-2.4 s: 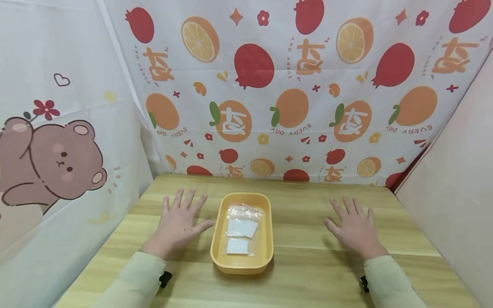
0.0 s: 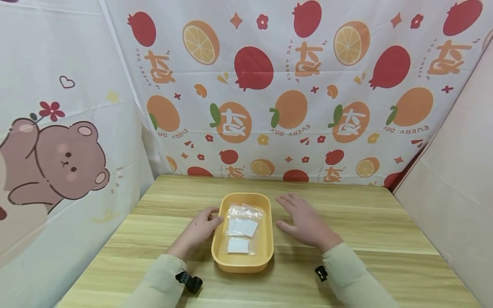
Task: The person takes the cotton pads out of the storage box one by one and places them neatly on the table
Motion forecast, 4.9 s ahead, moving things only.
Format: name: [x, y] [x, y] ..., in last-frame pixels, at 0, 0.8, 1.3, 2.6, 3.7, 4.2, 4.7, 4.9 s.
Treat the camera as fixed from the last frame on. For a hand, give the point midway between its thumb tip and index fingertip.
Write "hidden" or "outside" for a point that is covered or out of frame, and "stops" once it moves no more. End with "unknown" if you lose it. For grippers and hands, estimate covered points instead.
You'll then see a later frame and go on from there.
cotton pad in clear zip bag: [245, 223] [245, 223] [242, 224] [243, 229] [244, 216] [276, 208] [300, 208] [303, 214]
right hand: [262, 211] [238, 215] [232, 219] [235, 221] [234, 208] [268, 195] [292, 196] [296, 201]

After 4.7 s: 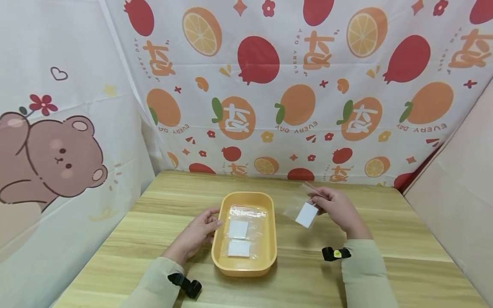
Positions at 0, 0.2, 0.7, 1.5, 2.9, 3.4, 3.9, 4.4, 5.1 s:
cotton pad in clear zip bag: [305, 210] [309, 217] [300, 233] [293, 239] stops
right hand: [298, 197] [301, 202] [286, 219] [279, 222] [272, 206] [243, 205] [233, 209] [237, 219] [234, 218]

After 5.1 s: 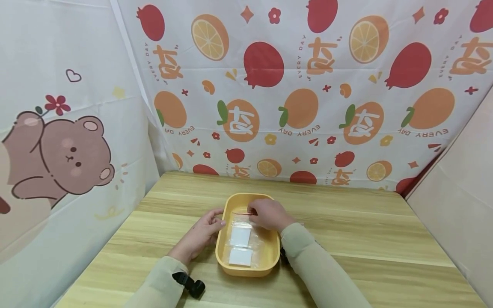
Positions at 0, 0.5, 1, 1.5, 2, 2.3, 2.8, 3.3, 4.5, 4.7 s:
cotton pad in clear zip bag: [243, 232] [243, 232] [243, 229] [243, 219] [242, 215] [246, 212] [266, 209] [293, 209] [322, 231] [323, 236]
right hand: [237, 219] [234, 218] [233, 211] [237, 205] [238, 200] [245, 196] [268, 194] [296, 194] [316, 215] [314, 220]

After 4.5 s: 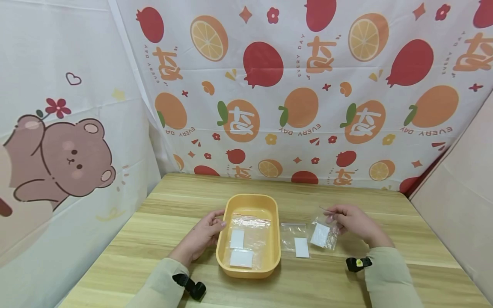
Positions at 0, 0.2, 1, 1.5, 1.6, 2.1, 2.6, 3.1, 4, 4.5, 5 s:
right hand: [317, 215] [315, 221] [310, 222] [309, 219] [309, 218] [308, 212] [301, 207] [270, 209] [240, 215] [237, 226] [238, 228]

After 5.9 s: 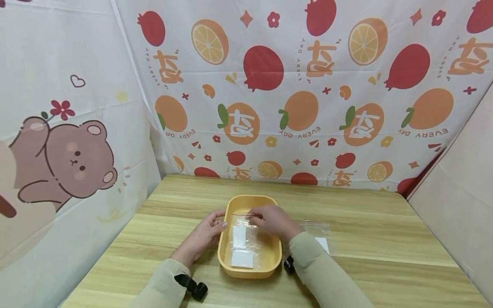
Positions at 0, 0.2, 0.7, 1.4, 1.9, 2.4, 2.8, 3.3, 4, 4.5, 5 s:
cotton pad in clear zip bag: [243, 234] [245, 229] [250, 224] [267, 216] [297, 213] [335, 219] [351, 230] [348, 241] stops
right hand: [235, 221] [236, 218] [239, 212] [259, 201] [289, 196] [325, 201] [342, 214] [339, 229] [338, 223] [338, 216] [320, 205]

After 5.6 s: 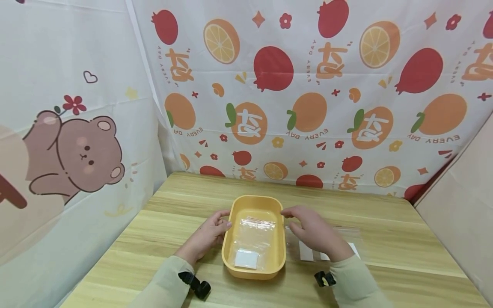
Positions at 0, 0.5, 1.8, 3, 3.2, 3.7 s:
cotton pad in clear zip bag: [250, 247] [250, 247] [250, 248] [253, 227] [257, 220] [279, 212]
right hand: [271, 219] [249, 223] [249, 236] [249, 210] [255, 204] [277, 193]

